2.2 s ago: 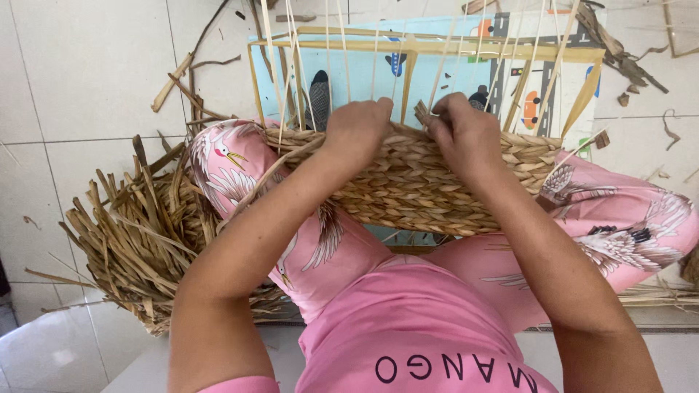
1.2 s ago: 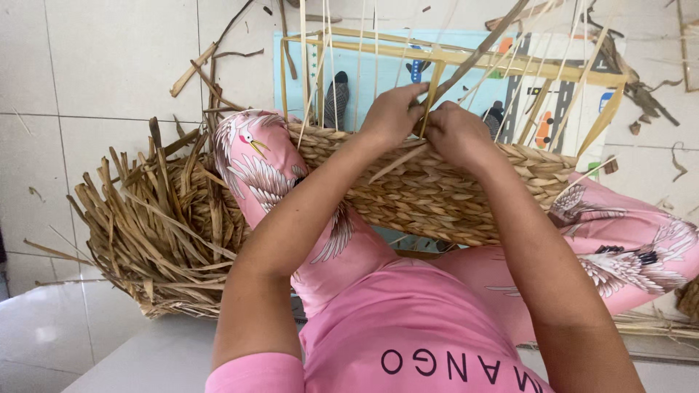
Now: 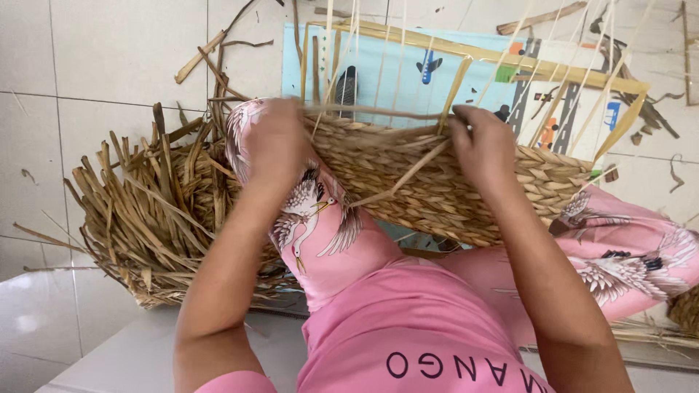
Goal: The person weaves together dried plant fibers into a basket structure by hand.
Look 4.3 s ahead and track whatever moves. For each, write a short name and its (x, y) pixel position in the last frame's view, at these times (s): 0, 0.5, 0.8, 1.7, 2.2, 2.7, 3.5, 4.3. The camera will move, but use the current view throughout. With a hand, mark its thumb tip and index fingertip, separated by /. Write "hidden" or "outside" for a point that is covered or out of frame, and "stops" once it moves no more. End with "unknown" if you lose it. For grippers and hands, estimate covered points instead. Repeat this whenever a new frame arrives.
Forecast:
partly woven basket on frame: (448, 169) (447, 162) (450, 159) (461, 157) (458, 156) (454, 156) stops
long thin dried fiber strand: (355, 109) (281, 118) (323, 122) (348, 146) (349, 147) hidden hidden (374, 150)
short pale dried fiber strand: (410, 175) (410, 175) (410, 175) (471, 117) (457, 81) (457, 179) hidden (395, 176)
left hand: (293, 129)/(293, 117) (320, 123)/(301, 104) (346, 148)/(332, 133) (414, 134)/(416, 128) (433, 138)/(438, 129) (446, 129)/(445, 121) (409, 147)/(410, 141) (189, 204)/(177, 206)
right hand: (448, 119)/(452, 107) (467, 109)/(478, 105) (462, 112)/(469, 108) (464, 120)/(465, 119) (454, 132)/(457, 127) (459, 140)/(460, 133) (449, 122)/(448, 116) (496, 125)/(495, 126)

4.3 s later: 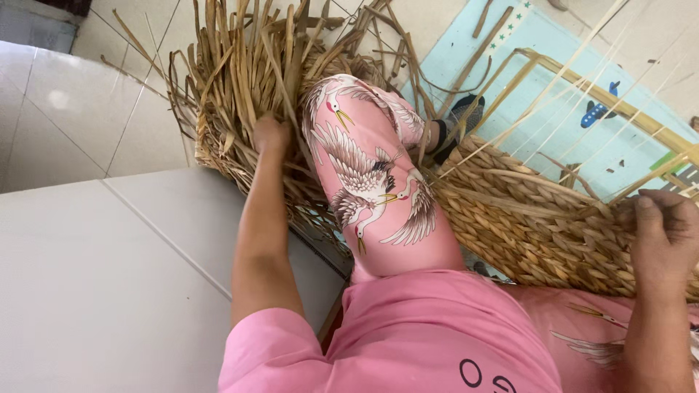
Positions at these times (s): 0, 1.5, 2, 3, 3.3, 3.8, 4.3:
partly woven basket on frame: (568, 213) (608, 231) (608, 231) (594, 231) (585, 225) (585, 228) (580, 226)
long thin dried fiber strand: (524, 180) (524, 180) (524, 180) hidden hidden hidden (447, 153)
wide brown dried fiber strand: hidden (591, 105) (504, 136) (466, 139) (453, 132) (444, 142) (441, 135)
left hand: (288, 121)/(276, 117) (517, 163)/(523, 154) (446, 134)/(450, 126) (566, 189)/(587, 184) (556, 184)/(560, 179) (556, 208)/(564, 195) (526, 176)/(542, 163)
right hand: (645, 210)/(642, 210) (500, 221)/(500, 192) (647, 179)/(643, 169) (609, 194)/(623, 180) (582, 213)/(585, 206) (588, 187)/(589, 186) (583, 187)/(595, 185)

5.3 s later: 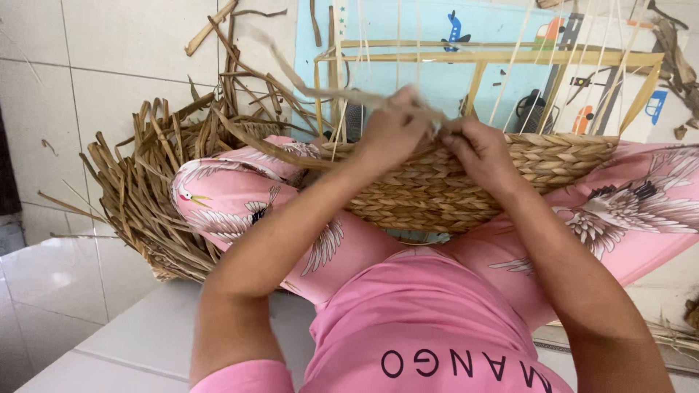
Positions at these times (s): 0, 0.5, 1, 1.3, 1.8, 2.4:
long thin dried fiber strand: (328, 94) (265, 107) hidden hidden hidden hidden
wide brown dried fiber strand: (300, 159) (300, 159) (303, 122) (305, 133) (333, 82) (310, 119)
left hand: (431, 122)/(433, 121) (399, 133)/(408, 115) (399, 141)/(401, 134) (388, 139)/(392, 133) (406, 147)/(412, 131) (426, 148)/(425, 145)
right hand: (444, 139)/(445, 131) (435, 139)/(433, 131) (436, 122)/(435, 119) (428, 126)/(438, 113) (425, 140)/(428, 134) (421, 146)/(422, 135)

